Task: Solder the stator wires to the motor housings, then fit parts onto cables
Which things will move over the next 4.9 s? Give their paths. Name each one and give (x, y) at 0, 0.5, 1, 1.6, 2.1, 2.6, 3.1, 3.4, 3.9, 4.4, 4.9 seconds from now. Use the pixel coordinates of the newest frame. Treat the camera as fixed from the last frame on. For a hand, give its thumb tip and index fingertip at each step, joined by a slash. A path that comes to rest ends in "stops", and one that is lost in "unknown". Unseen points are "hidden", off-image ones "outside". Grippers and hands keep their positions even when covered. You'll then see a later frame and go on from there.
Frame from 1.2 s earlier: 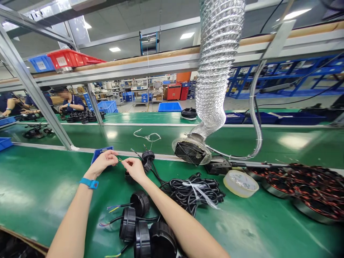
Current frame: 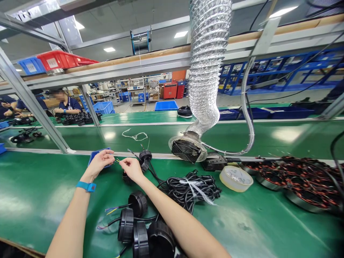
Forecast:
black motor housing with cable: (127, 178) (128, 178) (127, 177) (128, 179) (127, 179) (127, 179) (126, 176) (127, 176) (128, 176) (133, 169) (129, 170)
left hand: (116, 158)/(114, 153) (116, 160)/(116, 154) (112, 158)/(111, 155) (112, 154)/(111, 150) (116, 157)/(116, 150) (119, 158)/(120, 153) (119, 159)/(119, 159) (121, 159)/(120, 156) (120, 157)/(119, 153) (108, 161)/(108, 161) (105, 161)/(108, 161)
right hand: (120, 162)/(119, 166) (120, 162)/(120, 166) (121, 160)/(120, 165) (120, 162)/(119, 167) (119, 163)/(118, 168) (119, 164)/(119, 169) (121, 166)/(120, 165) (122, 166)/(122, 159) (126, 162)/(127, 153) (130, 160)/(134, 147) (114, 209)/(113, 199)

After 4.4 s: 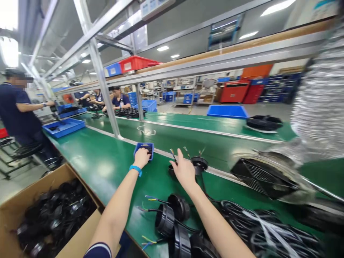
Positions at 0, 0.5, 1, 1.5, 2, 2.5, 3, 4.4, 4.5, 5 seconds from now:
black motor housing with cable: (179, 206) (179, 206) (179, 212) (172, 192) (175, 187) stops
left hand: (150, 154)/(149, 154) (147, 153)/(149, 154) (147, 152)/(148, 153) (151, 148)/(152, 150) (169, 155)/(167, 157) (170, 156)/(168, 158) (170, 157)/(168, 158) stops
right hand: (173, 160)/(180, 149) (156, 199)/(155, 190) (156, 200)/(155, 203) (167, 170)/(163, 170) (177, 163)/(172, 164) (178, 162)/(172, 164) (177, 163)/(172, 164) (178, 162)/(174, 168) stops

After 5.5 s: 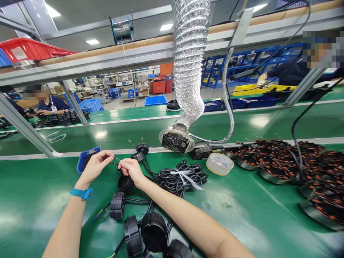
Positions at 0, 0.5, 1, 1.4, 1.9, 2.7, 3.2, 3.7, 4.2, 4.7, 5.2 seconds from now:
black motor housing with cable: (126, 183) (126, 186) (126, 186) (126, 186) (126, 186) (126, 185) (126, 186) (125, 187) (127, 198) (128, 183) (129, 170)
left hand: (114, 157)/(114, 157) (113, 158)/(113, 160) (117, 162)/(115, 159) (111, 156)/(110, 152) (115, 155)/(113, 150) (117, 157)/(119, 158) (117, 159)/(116, 158) (120, 161)/(119, 154) (95, 151)/(95, 154) (98, 160)/(96, 159) (97, 161)/(97, 161)
right hand: (120, 162)/(119, 168) (119, 164)/(118, 170) (118, 164)/(118, 170) (118, 163)/(119, 170) (118, 164)/(119, 170) (120, 160)/(119, 168) (118, 166)/(116, 169) (119, 166)/(118, 171) (114, 180)/(118, 184) (121, 178)/(120, 177) (96, 223)/(100, 212)

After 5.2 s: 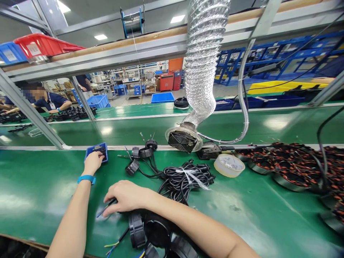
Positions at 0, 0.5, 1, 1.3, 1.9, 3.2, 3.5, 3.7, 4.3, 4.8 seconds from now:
black motor housing with cable: (121, 203) (124, 195) (127, 187) (128, 184) (130, 178) stops
left hand: (103, 155)/(103, 156) (101, 153)/(102, 153) (99, 151)/(100, 151) (100, 150)/(101, 150) (112, 146)/(110, 145) (121, 150)/(120, 151) (121, 150)/(121, 151) (121, 150)/(121, 151) (121, 152)/(119, 155) (125, 155)/(124, 157)
right hand: (102, 213)/(106, 203) (113, 181)/(119, 181) (115, 182)/(115, 184) (122, 164)/(120, 167) (127, 155)/(125, 156) (125, 158)/(122, 161) (125, 158)/(122, 161) (125, 158)/(122, 161) (125, 157)/(122, 159) (126, 157)/(124, 159)

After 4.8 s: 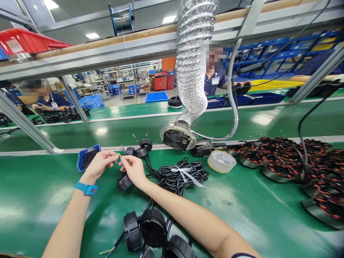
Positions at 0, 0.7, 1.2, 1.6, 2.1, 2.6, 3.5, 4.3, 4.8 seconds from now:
left hand: (120, 157)/(118, 158) (116, 149)/(114, 147) (117, 150)/(115, 148) (116, 150)/(115, 148) (118, 150)/(117, 147) (120, 151)/(118, 148) (98, 147)/(95, 146) (115, 149)/(113, 146) (116, 148)/(113, 147)

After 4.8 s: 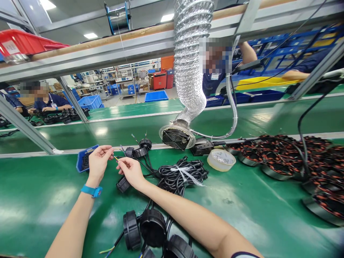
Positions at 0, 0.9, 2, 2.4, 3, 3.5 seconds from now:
left hand: (115, 149)/(112, 147) (114, 148)/(112, 148) (116, 149)/(115, 148) (116, 149)/(115, 148) (117, 150)/(116, 149) (117, 157)/(119, 156)

